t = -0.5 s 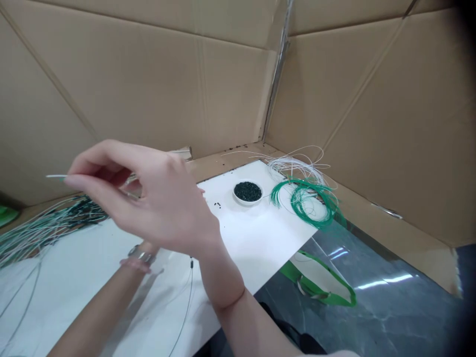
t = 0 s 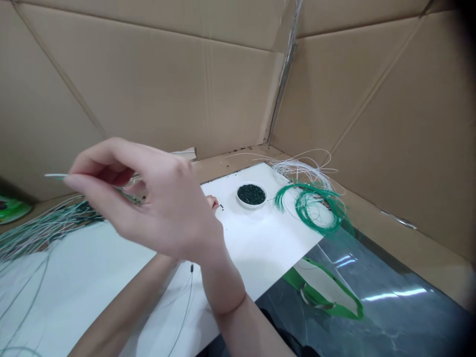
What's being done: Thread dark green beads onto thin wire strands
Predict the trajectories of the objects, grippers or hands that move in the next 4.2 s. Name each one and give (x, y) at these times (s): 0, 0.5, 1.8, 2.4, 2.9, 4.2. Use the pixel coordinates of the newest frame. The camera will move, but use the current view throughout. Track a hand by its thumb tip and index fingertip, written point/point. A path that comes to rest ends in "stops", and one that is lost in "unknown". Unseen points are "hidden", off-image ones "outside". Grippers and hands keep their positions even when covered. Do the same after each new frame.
green and white wire pair with beads: (191, 278) (125, 308) hidden hidden hidden hidden
right hand: (78, 177)/(79, 190) (90, 168)/(87, 175) unknown

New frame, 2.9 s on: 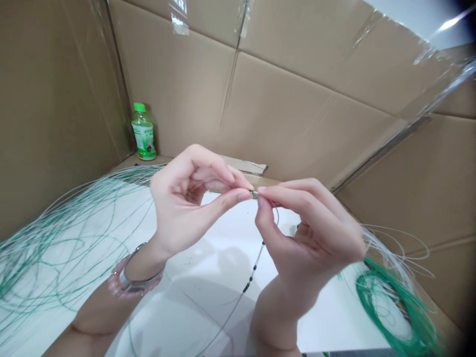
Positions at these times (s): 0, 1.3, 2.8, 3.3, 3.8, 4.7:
green and white wire pair with beads: (245, 292) (247, 284) hidden hidden (340, 320) (259, 306)
left hand: (251, 194)/(238, 184) (249, 195)/(248, 182) (285, 219)/(285, 214) (289, 231)/(287, 227) (269, 177)/(259, 179) (252, 183)/(253, 187)
right hand: (262, 197)/(254, 199) (259, 196)/(263, 192) unknown

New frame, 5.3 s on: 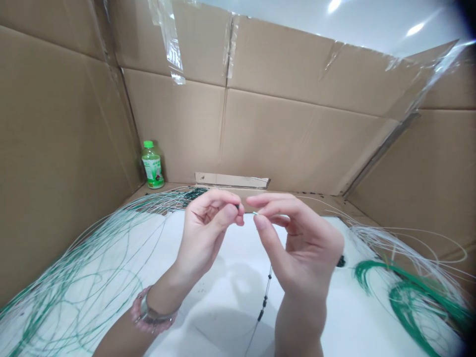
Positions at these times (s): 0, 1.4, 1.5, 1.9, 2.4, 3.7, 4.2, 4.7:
green and white wire pair with beads: (260, 318) (254, 312) (253, 312) (254, 311) (253, 309) (249, 305) stops
left hand: (239, 204)/(239, 204) (237, 210)/(243, 209) (238, 211)/(244, 210) (241, 212)/(245, 208) (240, 213)/(245, 210) (241, 210)/(243, 208) (242, 212)/(241, 209) (241, 212)/(246, 212)
right hand: (254, 221)/(257, 221) (245, 223)/(245, 223) (245, 223)/(246, 222) (247, 223)/(246, 222) (247, 221)/(245, 224) (247, 213)/(247, 216) (251, 213)/(247, 223) (255, 216)/(252, 226)

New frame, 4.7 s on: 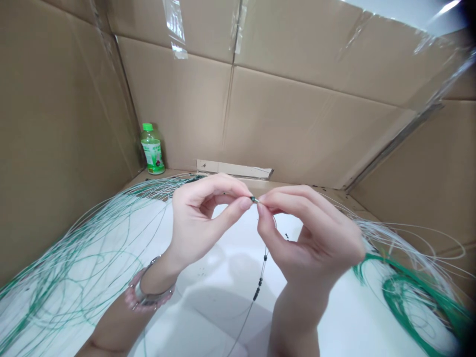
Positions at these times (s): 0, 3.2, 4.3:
green and white wire pair with beads: (254, 298) (375, 333) (267, 306)
left hand: (249, 201)/(255, 201) (281, 188)/(280, 197) (264, 207)/(269, 205)
right hand: (264, 205)/(261, 217) (323, 200)/(314, 206) (267, 218)/(269, 221)

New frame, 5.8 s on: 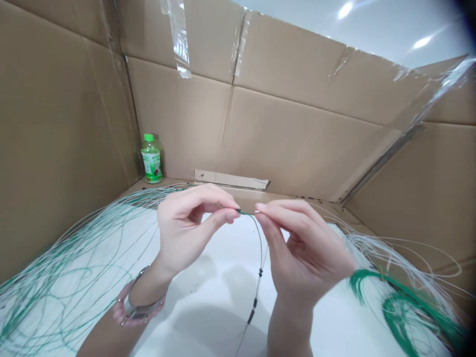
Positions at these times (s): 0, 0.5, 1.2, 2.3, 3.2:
dark green bead: (239, 210) (238, 214) (241, 217) (243, 219) (244, 220)
left hand: (239, 211)/(238, 212) (237, 214)/(237, 216) (234, 218)/(240, 221) stops
right hand: (259, 213)/(255, 213) (252, 219)/(248, 224) (256, 220)/(248, 228) stops

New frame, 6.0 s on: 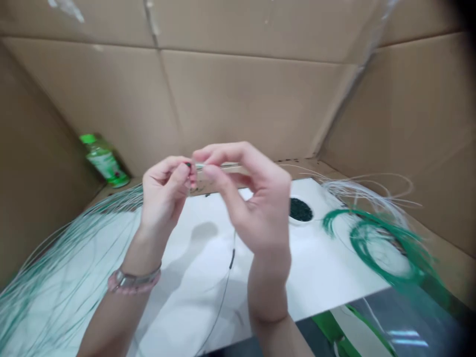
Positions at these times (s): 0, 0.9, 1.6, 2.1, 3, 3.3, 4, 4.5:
green and white wire pair with beads: (230, 268) (129, 277) (127, 279) (133, 278) (115, 281) (114, 281) (118, 280) (127, 280)
dark green bead: (189, 166) (140, 184) (140, 188) (143, 192) (129, 185) (129, 190) (132, 190) (140, 192)
left hand: (191, 170)/(208, 170) (145, 185)/(139, 179) (150, 191)/(135, 181) (151, 198)/(139, 191) (142, 192)/(125, 181) (138, 196)/(126, 188) (146, 196)/(129, 185) (155, 198)/(135, 188)
right hand: (209, 166)/(202, 172) (154, 190)/(135, 188) (156, 192)/(128, 194) (156, 192)/(139, 195) (146, 192)/(122, 194) (146, 193)/(119, 199) (149, 197)/(121, 200) (155, 196)/(129, 202)

